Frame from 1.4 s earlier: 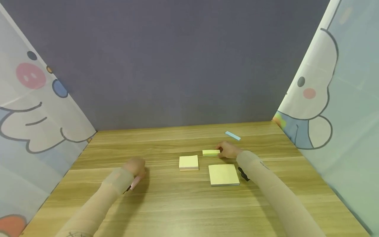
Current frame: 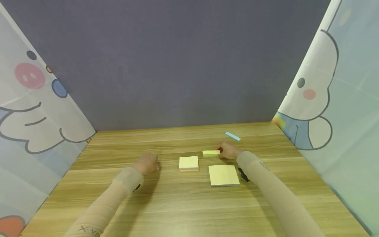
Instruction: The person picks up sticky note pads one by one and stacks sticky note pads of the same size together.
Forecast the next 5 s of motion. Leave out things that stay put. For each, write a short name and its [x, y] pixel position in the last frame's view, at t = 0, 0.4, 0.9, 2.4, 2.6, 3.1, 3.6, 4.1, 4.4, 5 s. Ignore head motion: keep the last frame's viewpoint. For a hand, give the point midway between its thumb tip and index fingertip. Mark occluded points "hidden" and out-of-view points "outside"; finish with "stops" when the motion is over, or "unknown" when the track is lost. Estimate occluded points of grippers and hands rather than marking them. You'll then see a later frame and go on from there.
narrow pink sticky note pad: [150, 171] [155, 168] [152, 169] [151, 171] [152, 170] [155, 164] [159, 157] [171, 151] [178, 151] [192, 150]
left hand: [154, 171] [152, 171] [142, 178] [140, 178] [141, 177] [143, 169] [149, 163] [163, 156] [169, 155] [181, 154]

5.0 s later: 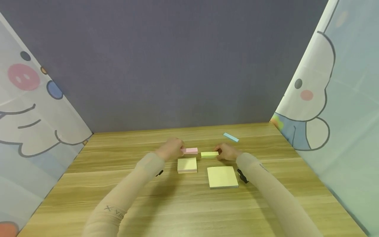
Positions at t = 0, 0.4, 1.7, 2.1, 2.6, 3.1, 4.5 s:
narrow pink sticky note pad: [190, 151] [199, 151] [210, 152] stops
left hand: [180, 156] [191, 156] [202, 156] stops

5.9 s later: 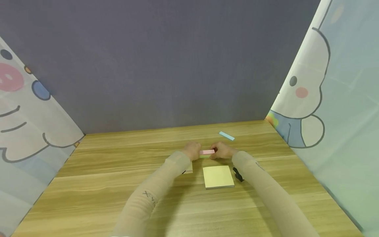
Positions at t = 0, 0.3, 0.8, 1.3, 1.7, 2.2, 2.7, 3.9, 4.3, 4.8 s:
right hand: [210, 158] [210, 158] [213, 159] [228, 143] [234, 138] [231, 141] [232, 142] stops

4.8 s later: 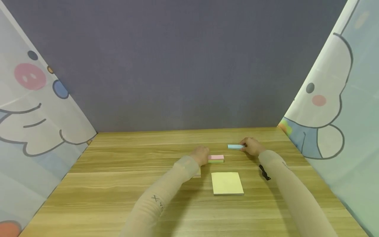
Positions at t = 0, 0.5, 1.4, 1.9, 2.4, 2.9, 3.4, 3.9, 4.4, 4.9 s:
narrow blue sticky note pad: [236, 147] [235, 146] [232, 146] [228, 147] [225, 149] [222, 151] [219, 154] [216, 155] stops
right hand: [242, 150] [241, 149] [238, 149] [233, 150] [231, 151] [227, 154] [225, 157] [220, 158] stops

